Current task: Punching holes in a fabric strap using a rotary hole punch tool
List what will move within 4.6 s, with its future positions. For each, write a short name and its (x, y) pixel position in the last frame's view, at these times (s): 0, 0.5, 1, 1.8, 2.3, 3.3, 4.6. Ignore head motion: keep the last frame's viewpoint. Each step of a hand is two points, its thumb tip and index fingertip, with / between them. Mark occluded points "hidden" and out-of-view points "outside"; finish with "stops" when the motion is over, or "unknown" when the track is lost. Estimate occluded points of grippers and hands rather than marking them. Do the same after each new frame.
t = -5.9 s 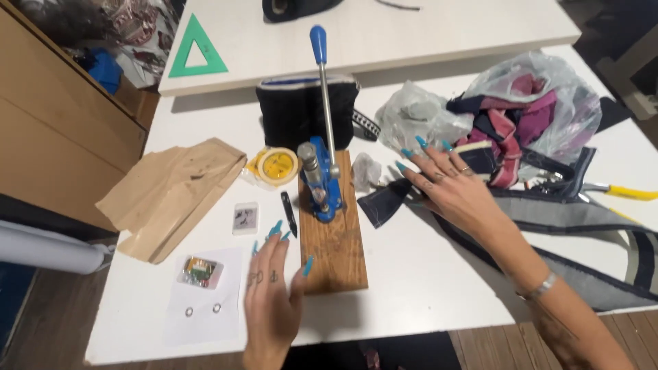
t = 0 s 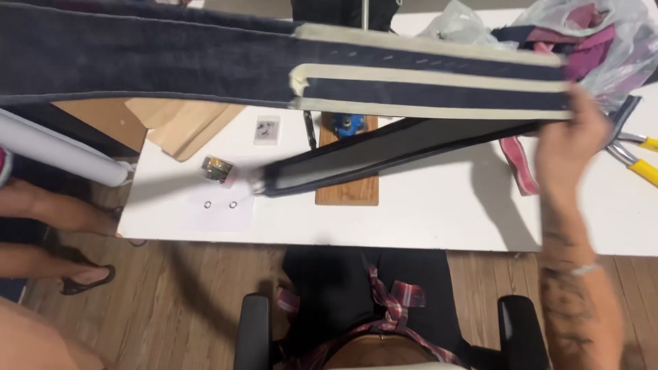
navy denim strap with pale tape stripes: (380, 74) (380, 127) (379, 181) (372, 195) (405, 202) (416, 214) (435, 196)

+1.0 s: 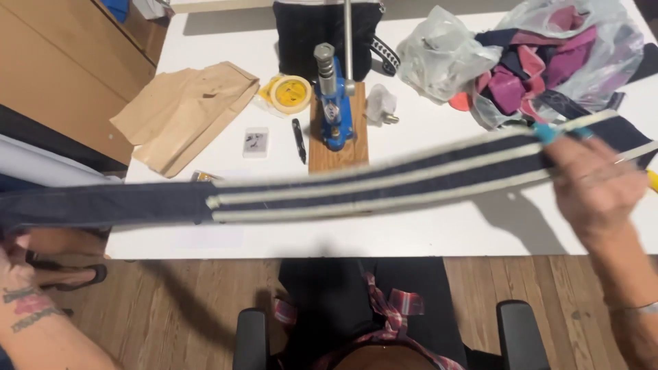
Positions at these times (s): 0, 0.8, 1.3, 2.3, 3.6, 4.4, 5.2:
navy denim strap with pale tape stripes: (370, 190) (364, 204) (398, 210) (409, 218) (425, 203) (421, 221) (421, 221)
yellow-handled rotary hole punch: (652, 180) (652, 180) (652, 180) (652, 180) hidden outside outside
right hand: (574, 145)/(558, 127) (401, 236)/(385, 196) (447, 236)/(434, 196) outside unknown

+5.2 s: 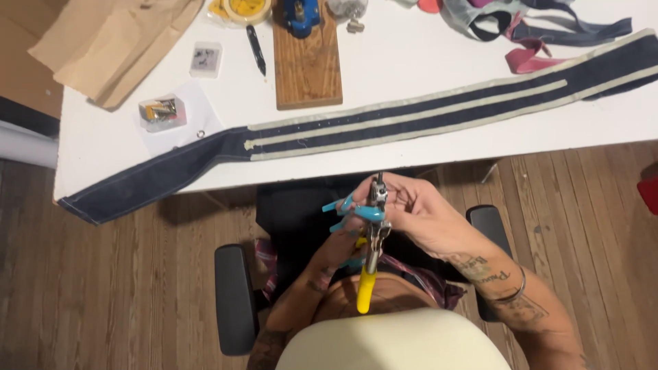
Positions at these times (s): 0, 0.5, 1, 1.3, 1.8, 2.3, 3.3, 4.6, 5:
yellow-handled rotary hole punch: (374, 234) (378, 243) (376, 240) (373, 240) (377, 215) (388, 197) (395, 193) (397, 186) (401, 188)
left hand: (366, 238)/(372, 236) (366, 225)/(378, 223) (367, 218)/(368, 213) (366, 219)/(375, 216) (391, 241)/(387, 191) (385, 214)/(358, 186) (390, 235)/(380, 233) (386, 232)/(376, 225) (392, 231)/(384, 232)
right hand: (371, 218)/(354, 198) (398, 233)/(349, 218) (378, 231)/(357, 202) (372, 227)/(354, 200) (380, 202)/(371, 169) (393, 184)/(383, 152) (410, 165)/(383, 136) (417, 158)/(386, 140) (408, 165)/(394, 146)

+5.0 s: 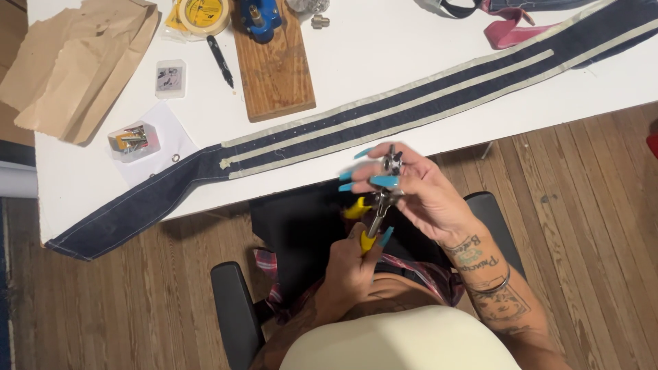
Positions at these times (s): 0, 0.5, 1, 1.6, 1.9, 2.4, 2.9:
navy denim strap with pale tape stripes: (366, 121) (366, 121) (366, 121) (366, 121) (353, 118) (358, 125) (381, 87)
yellow-handled rotary hole punch: (380, 203) (377, 203) (384, 202) (462, 114) (485, 103) (462, 134) (446, 123)
left hand: (383, 239)/(375, 240) (386, 238)/(379, 243) (350, 240)/(363, 251) (292, 144)/(279, 118) (205, 129)/(189, 116) (226, 158)/(198, 122) (173, 89)/(168, 86)
right hand: (384, 179)/(368, 158) (381, 180)/(369, 146) (389, 273)/(356, 251) (450, 152)/(440, 154) (482, 131)/(476, 111) (501, 138)/(487, 89) (475, 125)/(443, 64)

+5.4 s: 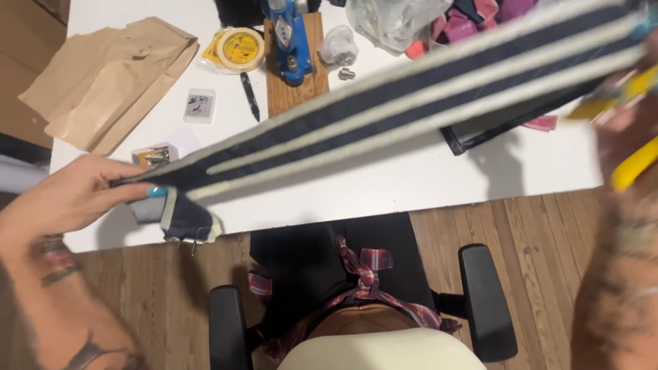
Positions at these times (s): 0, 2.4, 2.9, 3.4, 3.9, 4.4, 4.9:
navy denim strap with pale tape stripes: (401, 105) (341, 133) (348, 137) (336, 152) (331, 159) (326, 160) (323, 162)
yellow-handled rotary hole punch: (629, 113) (529, 231) (457, 223) (493, 211) (494, 213) (498, 207) (484, 205)
left hand: (156, 191)/(170, 187) (288, 266)/(296, 229) (450, 198)/(452, 186) (427, 203)/(431, 161) (430, 196)/(433, 167) (428, 196)/(433, 169) (431, 186)/(438, 169)
right hand: (649, 91)/(632, 70) (513, 243)/(494, 232) (457, 278)/(423, 255) (495, 251)/(477, 255) (495, 249)/(488, 261) (498, 243)/(488, 251) (485, 237)/(478, 251)

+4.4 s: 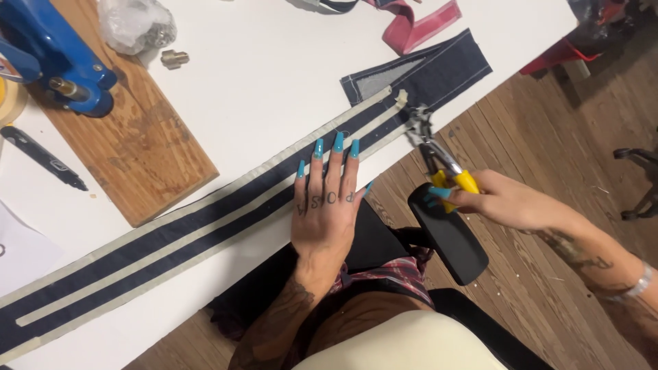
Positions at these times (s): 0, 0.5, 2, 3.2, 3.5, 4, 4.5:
navy denim strap with pale tape stripes: (211, 226) (204, 243) stops
yellow-handled rotary hole punch: (435, 156) (421, 164) (422, 158) (421, 161) (422, 163) (411, 167) (411, 171)
right hand: (450, 200)/(442, 208) (437, 202)/(434, 216) (434, 196)/(432, 216) (420, 206)/(446, 219) (416, 214)/(437, 221) (424, 206)/(413, 226) (424, 209)/(434, 231)

